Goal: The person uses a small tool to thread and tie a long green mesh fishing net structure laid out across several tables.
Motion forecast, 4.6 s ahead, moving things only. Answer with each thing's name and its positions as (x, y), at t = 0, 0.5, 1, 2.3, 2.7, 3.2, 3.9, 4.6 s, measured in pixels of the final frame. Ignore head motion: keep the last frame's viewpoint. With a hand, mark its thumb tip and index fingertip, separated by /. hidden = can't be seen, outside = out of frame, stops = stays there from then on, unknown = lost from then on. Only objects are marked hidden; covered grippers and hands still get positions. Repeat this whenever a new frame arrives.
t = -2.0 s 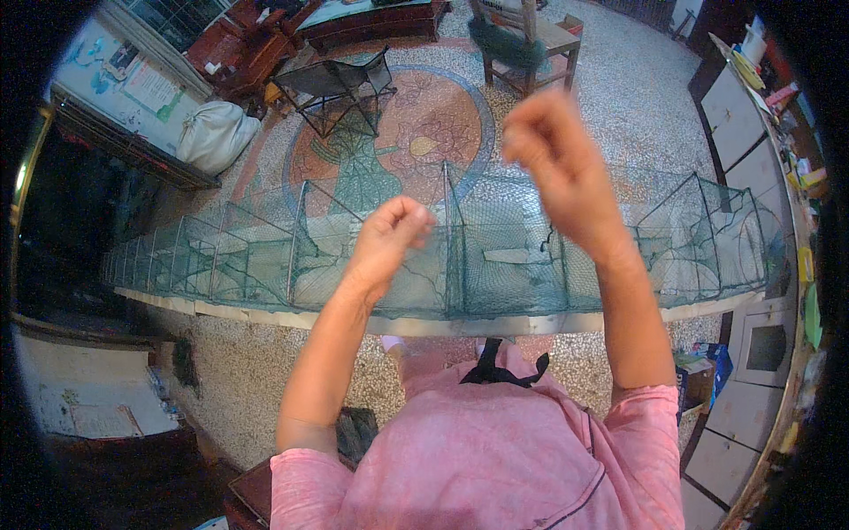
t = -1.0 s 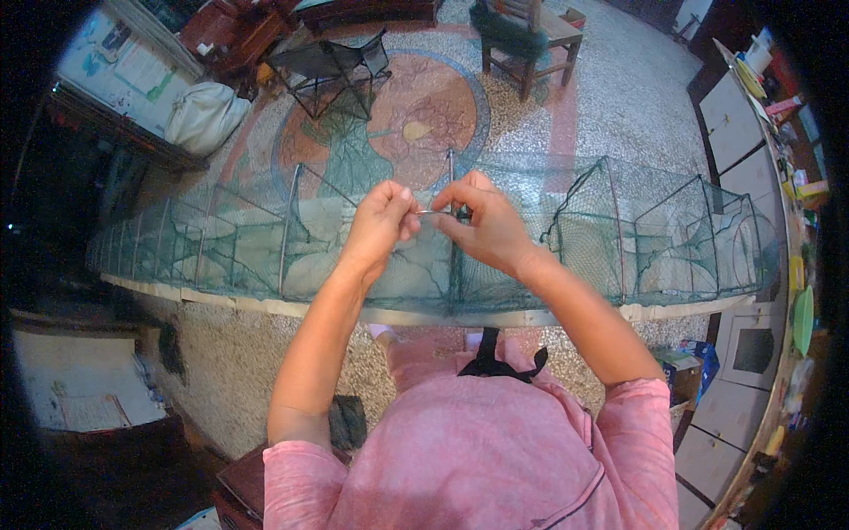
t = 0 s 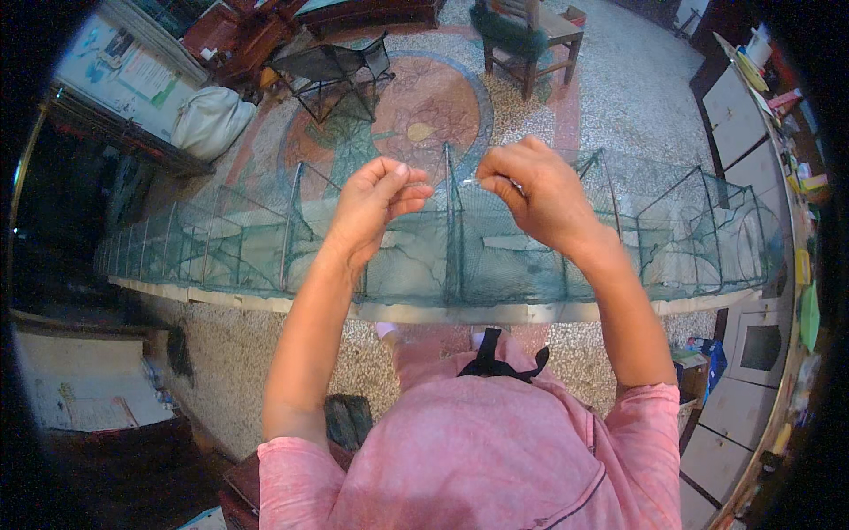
dark netting needle: (488, 182) (490, 197) (449, 197) (493, 193) (483, 188) hidden hidden (487, 180)
left hand: (406, 167)/(410, 176) (425, 186)/(425, 196) (405, 177)/(408, 185) (429, 180)/(433, 191) (413, 174)/(420, 186) (416, 182)/(419, 182) (408, 155)/(413, 164) (417, 166)/(421, 175)
right hand: (496, 181)/(495, 176) (475, 204)/(479, 198) (441, 197)/(446, 190) (488, 195)/(487, 189) (461, 195)/(465, 182) (392, 178)/(398, 165) (512, 117)/(511, 111) (466, 183)/(470, 173)

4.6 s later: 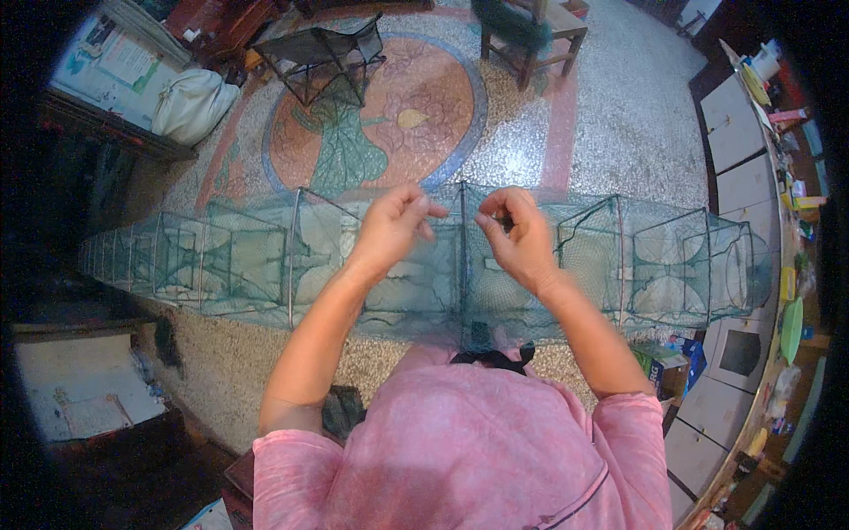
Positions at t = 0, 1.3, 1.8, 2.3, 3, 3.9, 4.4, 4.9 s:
dark netting needle: (501, 219) (478, 247) hidden hidden hidden hidden hidden hidden
left hand: (429, 199)/(432, 208) (390, 174)/(395, 181) (387, 193)/(392, 190) (575, 348)/(582, 300) (653, 480)/(664, 471) (724, 426)/(729, 421) (725, 456)/(729, 451) (716, 468)/(720, 461)
right hand: (479, 221)/(484, 211) (427, 300)/(415, 295) (410, 353)/(403, 344) (571, 426)/(577, 413) (648, 518)/(660, 513) unknown

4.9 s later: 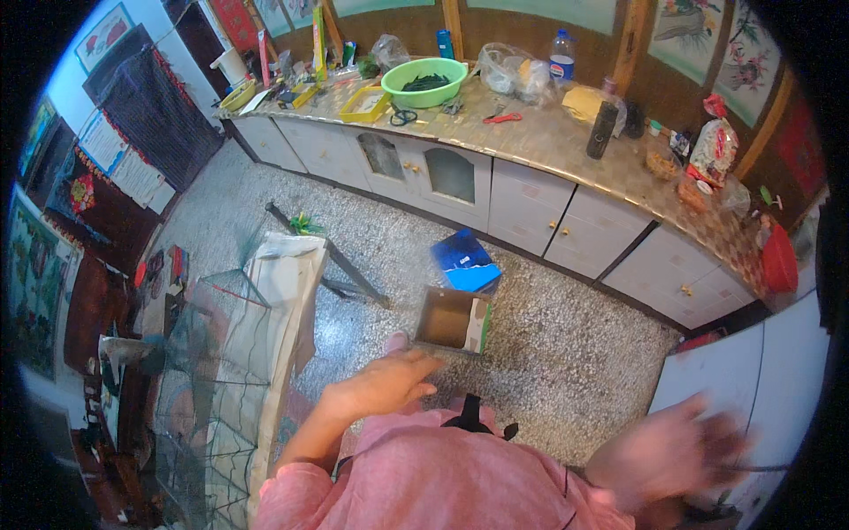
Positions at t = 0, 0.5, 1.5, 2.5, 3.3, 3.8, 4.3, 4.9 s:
green Tuborg beer carton: (454, 322) (454, 322) (454, 322) (454, 322) (454, 322) (454, 322) (549, 328) (550, 325)
left hand: (431, 391)/(439, 364) (449, 382)/(459, 355) (347, 300)/(356, 283) (333, 251)/(344, 239) (483, 313)/(485, 310) (489, 324)/(490, 320) (484, 320)/(485, 318) (475, 318)/(476, 315)
right hand: (722, 485)/(771, 415) (706, 474)/(742, 408) (630, 176)/(635, 154) (529, 173)/(546, 166) (572, 338)/(585, 337) (585, 333)/(597, 336) (570, 325)/(593, 326) (566, 330)/(573, 334)

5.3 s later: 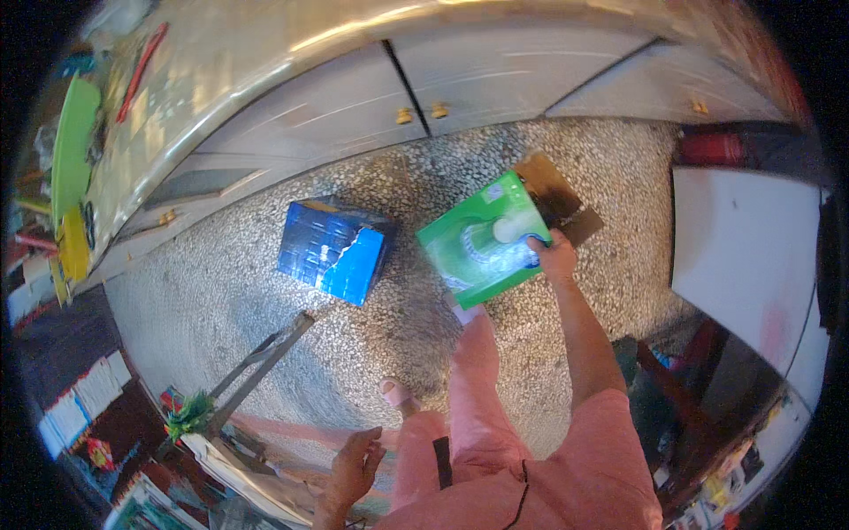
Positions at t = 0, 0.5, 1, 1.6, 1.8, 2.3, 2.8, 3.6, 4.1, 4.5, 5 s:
green Tuborg beer carton: (497, 232) (566, 203) (562, 230) (535, 220) (527, 219) (515, 219) (497, 213) (497, 213) (497, 213) (497, 213) hidden
left hand: (381, 450)/(377, 434) (395, 449)/(392, 435) (388, 446)/(386, 432) (376, 445)/(374, 433) (375, 448)/(374, 436) (378, 451)/(376, 439) (381, 477)/(378, 463) outside/(302, 529) outside/(278, 523) (249, 526)/(237, 505) (230, 519)/(218, 501)
right hand: (530, 243)/(542, 242) (580, 221)/(595, 220) (567, 253)/(579, 254) (502, 241)/(510, 242) (483, 240)/(488, 238) (458, 239)/(472, 231) (442, 294)/(451, 281) (415, 366)/(419, 355) (460, 297)/(469, 287) (354, 284)/(359, 271) (344, 250)/(347, 241)

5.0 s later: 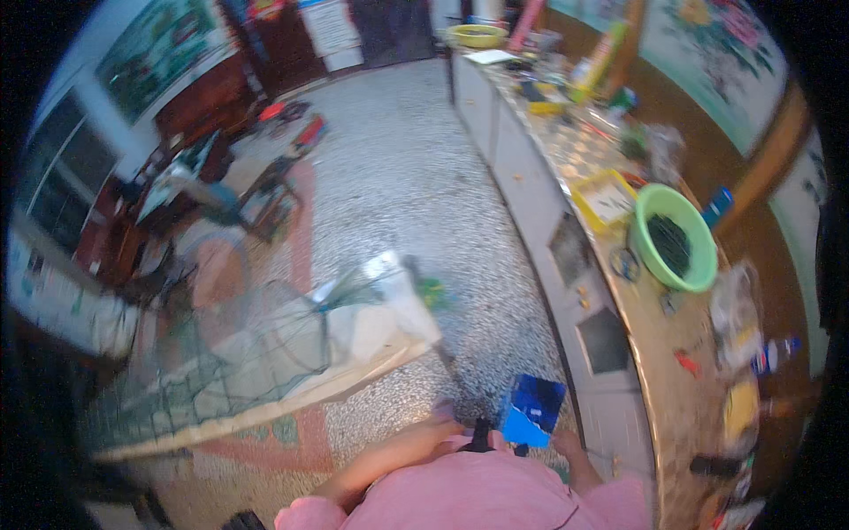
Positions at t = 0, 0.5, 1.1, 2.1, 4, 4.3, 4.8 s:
left hand: (454, 447)/(463, 430) (427, 430)/(430, 413) (422, 470)/(415, 453) outside (214, 523)/(218, 521) (169, 493)/(172, 489) (130, 459)/(132, 453)
right hand: (552, 439)/(554, 438) (525, 401)/(527, 398) (509, 374)/(510, 370) (373, 456)/(373, 452) (133, 470)/(127, 461) (114, 433)/(108, 427) (110, 420)/(105, 416)

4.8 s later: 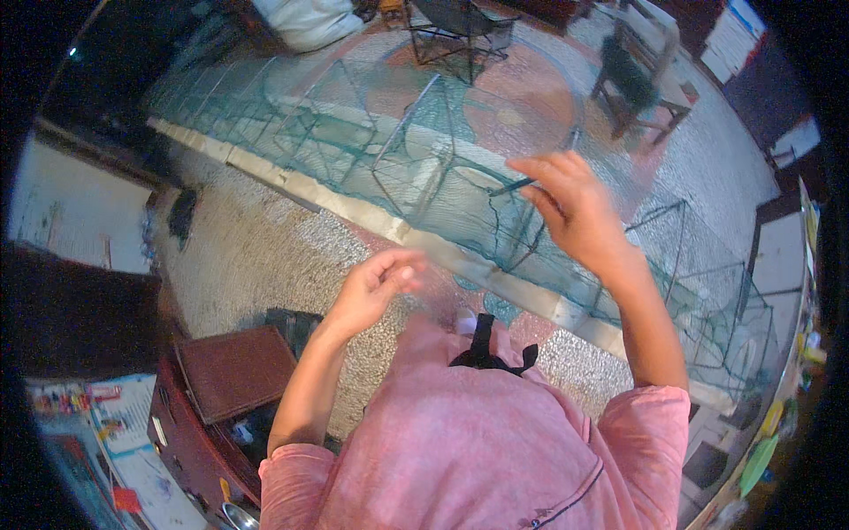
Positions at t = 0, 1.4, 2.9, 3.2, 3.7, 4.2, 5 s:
small grey glove: hidden (736, 483) (736, 483) (736, 483) (734, 482) (758, 444) (788, 369)
left hand: (410, 271)/(420, 256) (629, 505)/(632, 503) (754, 432)/(749, 427) (757, 429)/(753, 424) (760, 422)/(755, 417) (762, 419)/(758, 415) (788, 367)/(784, 365)
right hand: (540, 195)/(525, 168) (587, 493)/(589, 487) (706, 508)/(704, 513) (716, 504)/(712, 509) (732, 479)/(725, 491) (749, 455)/(750, 451) (788, 371)/(782, 364)

